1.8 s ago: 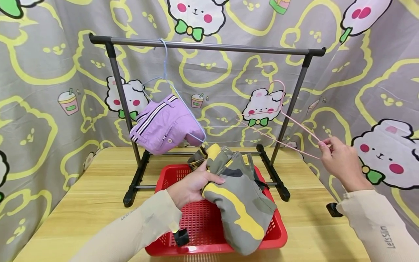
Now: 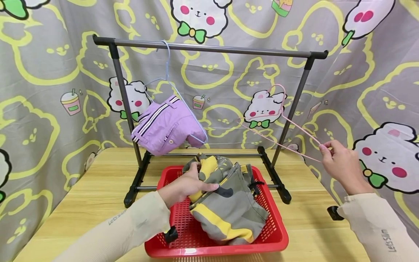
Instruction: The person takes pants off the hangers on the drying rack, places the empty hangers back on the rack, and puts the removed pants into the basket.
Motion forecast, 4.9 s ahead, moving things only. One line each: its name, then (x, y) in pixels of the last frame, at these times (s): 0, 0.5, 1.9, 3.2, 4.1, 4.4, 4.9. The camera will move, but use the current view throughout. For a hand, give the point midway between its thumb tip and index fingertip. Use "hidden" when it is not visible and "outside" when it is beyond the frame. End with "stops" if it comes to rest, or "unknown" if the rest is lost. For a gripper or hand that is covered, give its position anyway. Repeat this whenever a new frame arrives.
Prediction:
camouflage pants: (227, 199) (224, 200) (218, 205) (215, 206) stops
left hand: (209, 175) (214, 171) (215, 182) (212, 188) (208, 195) (208, 195) (205, 192)

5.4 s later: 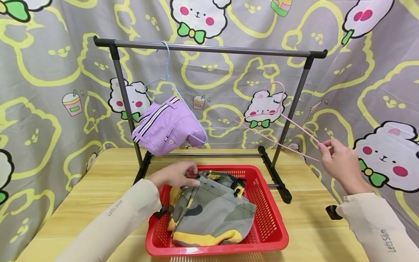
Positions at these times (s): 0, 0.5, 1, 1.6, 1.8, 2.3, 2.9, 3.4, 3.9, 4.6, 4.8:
pink hanger: (281, 126) (281, 125) (281, 125) (282, 124) (282, 124) (282, 121) (282, 112) (283, 104) (283, 96) (280, 91) (278, 90)
left hand: (197, 181) (182, 168) (169, 147) (146, 132) (141, 128) (131, 119) (124, 109) (130, 114) stops
right hand: (325, 146) (326, 146) (326, 146) (327, 145) (327, 145) (328, 141) (329, 133) (331, 126) (333, 120) (324, 114) (322, 113)

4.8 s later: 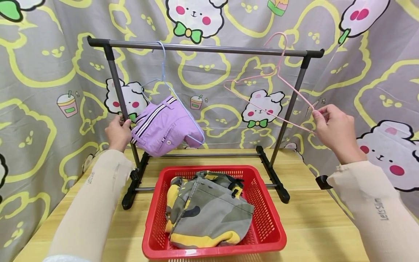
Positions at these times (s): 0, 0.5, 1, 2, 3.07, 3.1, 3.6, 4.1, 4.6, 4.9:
pink hanger: (275, 90) (270, 91) (266, 96) (262, 99) (259, 100) (259, 100) (258, 101) (259, 101) (255, 101) (259, 101)
right hand: (319, 113) (313, 113) (308, 115) (303, 122) (293, 126) (293, 126) (295, 122) (311, 119) (297, 122) (293, 117)

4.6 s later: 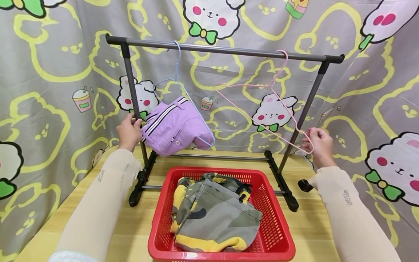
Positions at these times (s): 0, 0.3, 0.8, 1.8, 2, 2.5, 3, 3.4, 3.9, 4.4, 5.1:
purple pants: (176, 127) (176, 127) (176, 127) (176, 127) (176, 127) (176, 127) (176, 127) (175, 123) (177, 125) (181, 127) (185, 128)
left hand: (135, 115) (136, 115) (136, 115) (136, 113) (139, 109) (164, 95) (188, 104) (195, 108) (194, 110) (194, 111) (179, 114)
right hand: (312, 128) (307, 122) (298, 124) (299, 125) (298, 126) (299, 126) (299, 125) (299, 126) (296, 127) stops

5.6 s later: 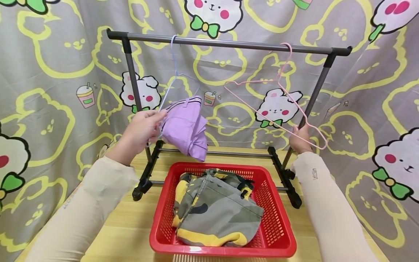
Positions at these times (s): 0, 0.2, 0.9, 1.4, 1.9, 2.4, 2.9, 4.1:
purple pants: (186, 128) (184, 129) (181, 131) (180, 131) stops
left hand: (166, 114) (159, 114) (142, 118) (139, 117) (133, 115) stops
right hand: (302, 123) (300, 124) (302, 123) (303, 123) (303, 124) (301, 126) (299, 132) (298, 133)

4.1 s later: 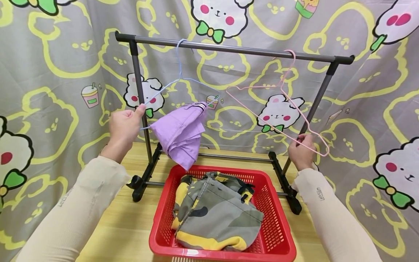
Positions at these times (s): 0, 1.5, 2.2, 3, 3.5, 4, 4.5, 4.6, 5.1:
light blue hanger: (180, 92) (182, 93) (183, 91) (183, 88) (182, 86) (184, 87) (185, 87) (185, 87) (188, 89)
right hand: (300, 138) (283, 139) (279, 137) (271, 139) (267, 140) (262, 141) (257, 140) (256, 140) (249, 137)

